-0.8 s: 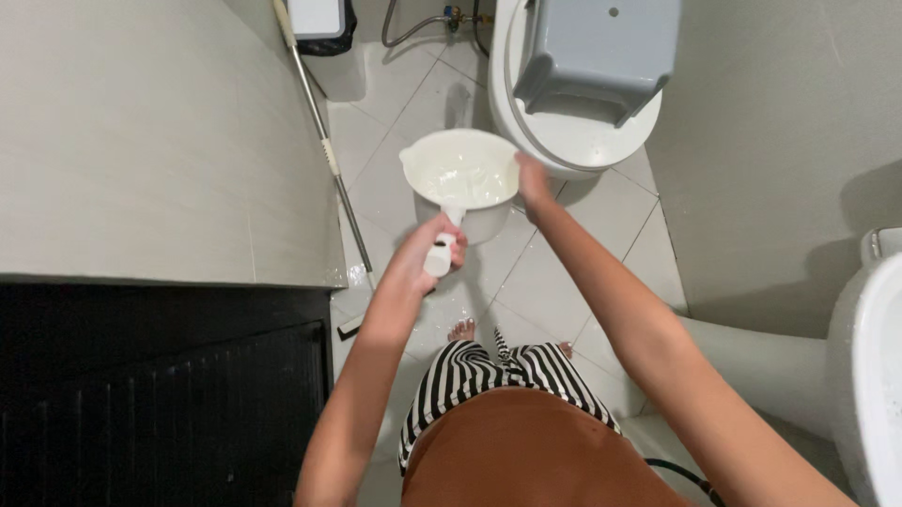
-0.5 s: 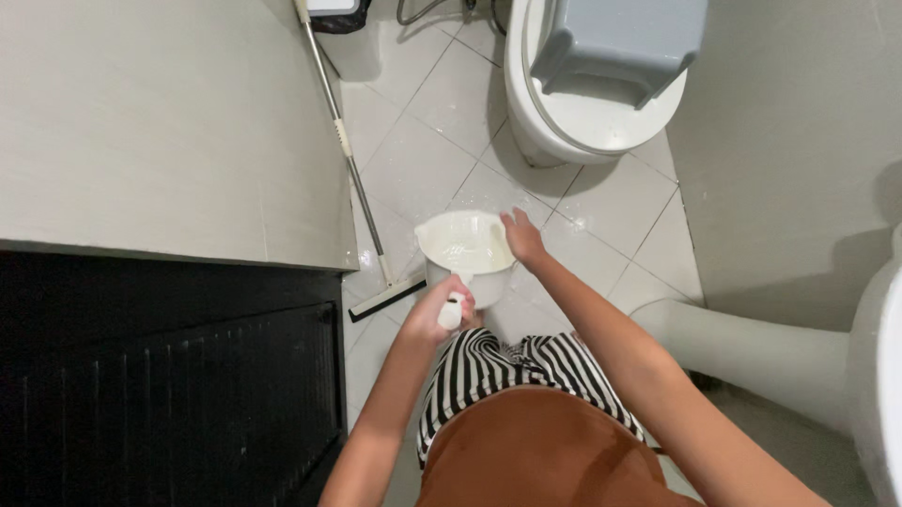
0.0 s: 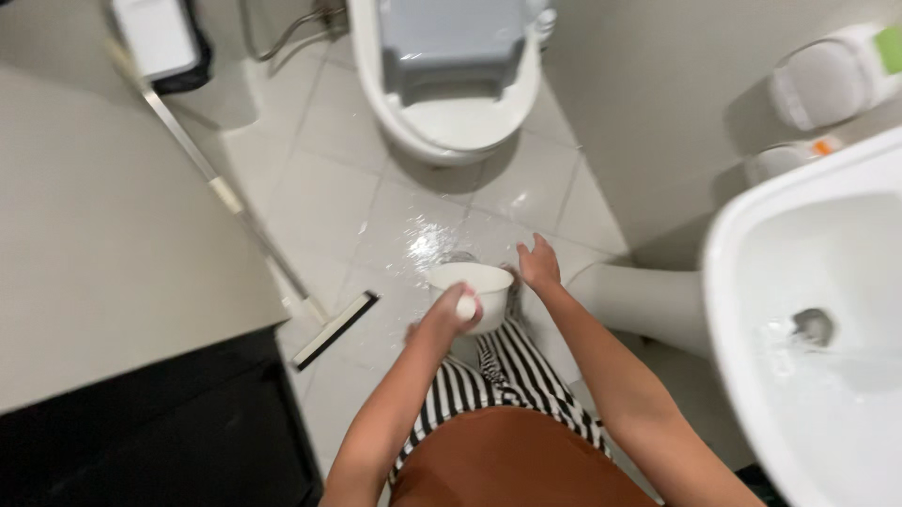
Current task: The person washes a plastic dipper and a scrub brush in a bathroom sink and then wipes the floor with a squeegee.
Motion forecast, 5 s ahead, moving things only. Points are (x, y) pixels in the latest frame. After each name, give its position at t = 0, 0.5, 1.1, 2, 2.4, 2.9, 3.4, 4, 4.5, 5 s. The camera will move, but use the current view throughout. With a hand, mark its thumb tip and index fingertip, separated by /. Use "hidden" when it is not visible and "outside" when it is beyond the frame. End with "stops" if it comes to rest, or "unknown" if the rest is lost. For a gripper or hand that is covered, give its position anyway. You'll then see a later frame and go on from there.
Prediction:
white plastic dipper: (469, 293) (579, 164) (644, 201) (885, 306) outside outside outside outside outside hidden
left hand: (470, 286)/(471, 290) (572, 172)/(579, 181) (607, 302)/(598, 270) (798, 364)/(803, 312) outside outside outside outside (747, 291)/(764, 259) (320, 314)/(297, 291)
right hand: (520, 244)/(537, 233) (599, 181)/(615, 173) (651, 262)/(651, 249) outside outside outside outside outside (763, 282)/(776, 268) (348, 294)/(352, 266)

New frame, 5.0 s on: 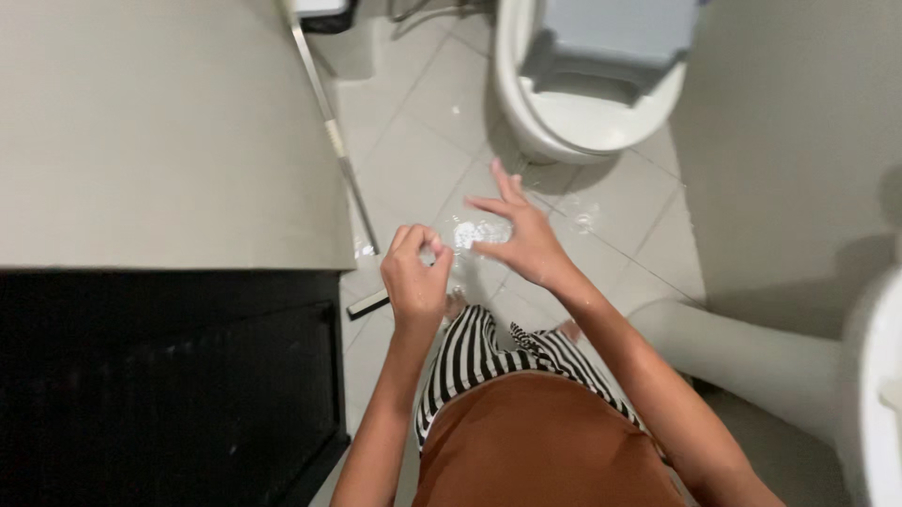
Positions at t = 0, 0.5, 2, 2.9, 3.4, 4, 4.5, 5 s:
long-handled floor squeegee: (342, 158) (342, 158) (335, 147) (365, 149) (350, 167) (393, 79) (396, 8) (418, 35)
left hand: (451, 247)/(435, 220) (335, 182)/(296, 159) (326, 139)/(313, 139) (371, 179)/(366, 176) (360, 201)/(355, 199) (404, 130)/(390, 119) (410, 62)/(390, 45) (403, 36)/(426, 47)
right hand: (478, 237)/(486, 213) (344, 161)/(331, 139) (343, 103)/(344, 93) (329, 44)/(346, 39) (288, 80)/(304, 79) outside outside (399, 32)/(415, 20)

